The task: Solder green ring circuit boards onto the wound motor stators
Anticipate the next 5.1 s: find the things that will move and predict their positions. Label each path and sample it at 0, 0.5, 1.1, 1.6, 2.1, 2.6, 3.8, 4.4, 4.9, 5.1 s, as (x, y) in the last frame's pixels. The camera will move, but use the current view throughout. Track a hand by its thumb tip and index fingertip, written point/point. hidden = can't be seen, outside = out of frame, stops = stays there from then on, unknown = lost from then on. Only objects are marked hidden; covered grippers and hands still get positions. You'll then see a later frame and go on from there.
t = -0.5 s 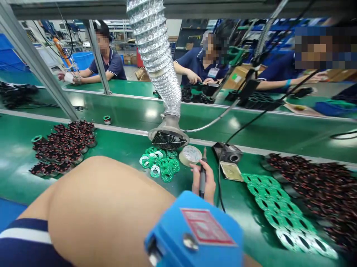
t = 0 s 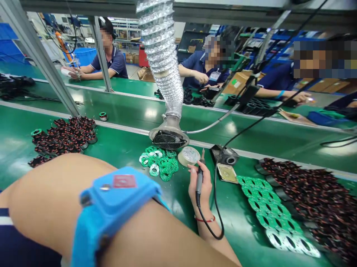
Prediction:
soldering iron: (200, 180) (200, 178) (190, 183) (156, 176) (161, 182) (178, 194) (184, 192) (186, 193) (183, 193) (179, 198)
wound motor stator: hidden hidden (92, 161) (134, 178) (148, 183) (140, 175) (144, 177) stops
right hand: (190, 169)/(193, 162) (192, 169)/(197, 162) (181, 174)/(182, 165) (154, 178)/(150, 169) (158, 180)/(152, 171) (167, 186)/(166, 183) (172, 185)/(169, 185) (174, 184)/(171, 184) (171, 185)/(169, 185) (168, 188)/(166, 189)

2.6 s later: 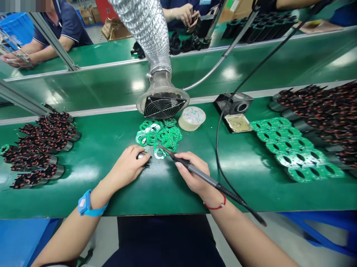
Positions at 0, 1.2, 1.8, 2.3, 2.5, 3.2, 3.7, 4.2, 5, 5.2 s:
soldering iron: (192, 168) (199, 163) (201, 163) (198, 164) (195, 172) (197, 168) (192, 177) (194, 175) (180, 167) (185, 165)
wound motor stator: (144, 158) (148, 159) (148, 159) (149, 159) (149, 159) (149, 159) (149, 158) (149, 159) (144, 159) (152, 166)
green ring circuit board: (160, 152) (160, 152) (160, 152) (160, 152) (160, 152) (160, 152) (160, 152) (160, 152) (164, 158) (165, 158)
left hand: (141, 162)/(149, 156) (151, 162)/(151, 149) (152, 163)/(151, 150) (152, 162)/(151, 149) (153, 162)/(151, 150) (152, 162)/(151, 149) (153, 162)/(152, 149) (153, 162)/(152, 149) (152, 163)/(147, 155) (154, 174)/(153, 156)
right hand: (177, 163)/(175, 159) (182, 159)/(179, 160) (184, 158)/(180, 158) (181, 159)/(179, 160) (179, 164)/(177, 166) (182, 162)/(179, 163) (178, 167)/(175, 169) (179, 166)/(177, 167) (167, 164)/(165, 155) (168, 158)/(172, 148)

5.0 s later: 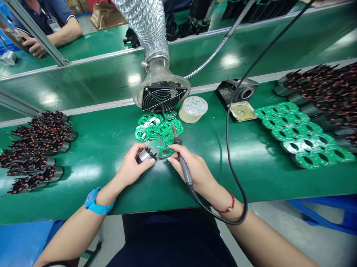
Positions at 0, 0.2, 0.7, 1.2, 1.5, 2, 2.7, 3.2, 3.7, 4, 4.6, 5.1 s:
soldering iron: (183, 162) (188, 160) (179, 167) (187, 162) (186, 158) (165, 156) (178, 162) (177, 163) (178, 159) (169, 157) (166, 167) (167, 167)
wound motor stator: (145, 156) (153, 162) (161, 161) (162, 161) (162, 160) (157, 156) (161, 160) (158, 164) (159, 160) (157, 155) (154, 158) (153, 158)
green ring circuit board: (166, 153) (167, 153) (171, 164) (172, 159) (171, 153) (159, 151) (162, 157) (158, 161) (159, 157) (157, 153) (154, 156) (153, 155)
left hand: (153, 160)/(148, 151) (156, 171)/(154, 152) (156, 172)/(156, 161) (151, 171)/(151, 180) (153, 164)/(160, 148) (156, 162)/(159, 151) (165, 162)/(166, 152) (158, 166)/(165, 157) (160, 168)/(160, 145) (145, 158)/(146, 161) (151, 160)/(147, 160) (148, 153)/(145, 156)
right hand: (169, 159)/(166, 150) (170, 153)/(174, 143) (165, 168)/(165, 155) (169, 165)/(175, 149) (167, 160)/(175, 144) (163, 156)/(156, 143) (170, 161)/(167, 146) (169, 163)/(168, 150) (167, 164)/(164, 147) (156, 160)/(155, 146) (157, 167)/(150, 153) (161, 162)/(150, 154)

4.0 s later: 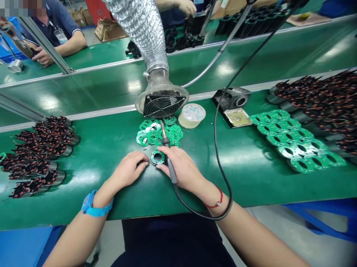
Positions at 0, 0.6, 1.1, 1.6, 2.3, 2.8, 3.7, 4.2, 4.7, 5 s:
soldering iron: (170, 161) (168, 170) (168, 170) (188, 172) (164, 165) (168, 164) (169, 173) (197, 168) (192, 168) (193, 169)
left hand: (146, 162)/(148, 165) (153, 163)/(148, 164) (149, 157)/(146, 159) (147, 156)/(145, 160) (147, 157)/(146, 161) (146, 160)/(147, 165) (150, 156)/(146, 162) stops
right hand: (158, 164)/(156, 150) (159, 171)/(152, 157) (162, 166)/(152, 158) (175, 169)/(168, 165) (161, 165)/(149, 151) (159, 165)/(156, 151) (162, 167)/(153, 158) (180, 164)/(173, 156) (182, 165)/(174, 161) (182, 166)/(173, 162)

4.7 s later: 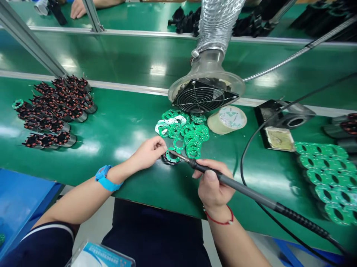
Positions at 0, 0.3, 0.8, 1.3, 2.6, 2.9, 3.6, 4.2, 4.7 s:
soldering iron: (220, 177) (220, 178) (183, 166) (190, 165) (209, 178) (214, 182) (190, 164) (183, 160) (180, 158)
wound motor stator: (172, 157) (172, 157) (172, 158) (174, 155) (171, 157) (171, 157) (168, 156) (168, 153) (167, 146)
green ring circuit board: (173, 155) (173, 155) (172, 156) (175, 153) (172, 155) (172, 155) (168, 154) (170, 152) (169, 144)
left hand: (166, 149)/(163, 150) (165, 149)/(164, 151) (166, 149)/(163, 151) (164, 153)/(164, 157) (163, 150)/(161, 153) (162, 151)/(161, 154) (168, 160)/(168, 143) (172, 160)/(177, 146) (173, 159)/(171, 143)
right hand: (207, 171)/(198, 163) (207, 171)/(196, 163) (174, 164)/(173, 146) (174, 164)/(179, 145) unknown

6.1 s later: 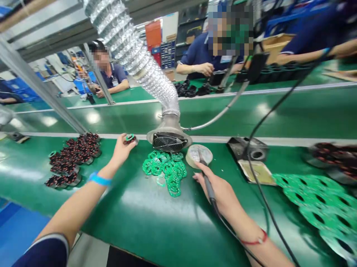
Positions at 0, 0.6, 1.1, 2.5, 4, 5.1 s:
soldering iron: (208, 184) (206, 179) (208, 186) (203, 232) (191, 251) (197, 248)
wound motor stator: (130, 139) (145, 129) stops
green ring circuit board: (130, 137) (144, 126) stops
wound motor stator: hidden hidden (83, 165) (152, 197) stops
left hand: (136, 144)/(130, 137) (135, 132)/(127, 124) (91, 167)/(90, 164) (152, 203)/(161, 191) stops
right hand: (196, 175)/(192, 165) (193, 174)/(197, 159) (193, 179)/(194, 166) (188, 220)/(185, 211) (179, 233)/(173, 229) (183, 231)/(179, 224)

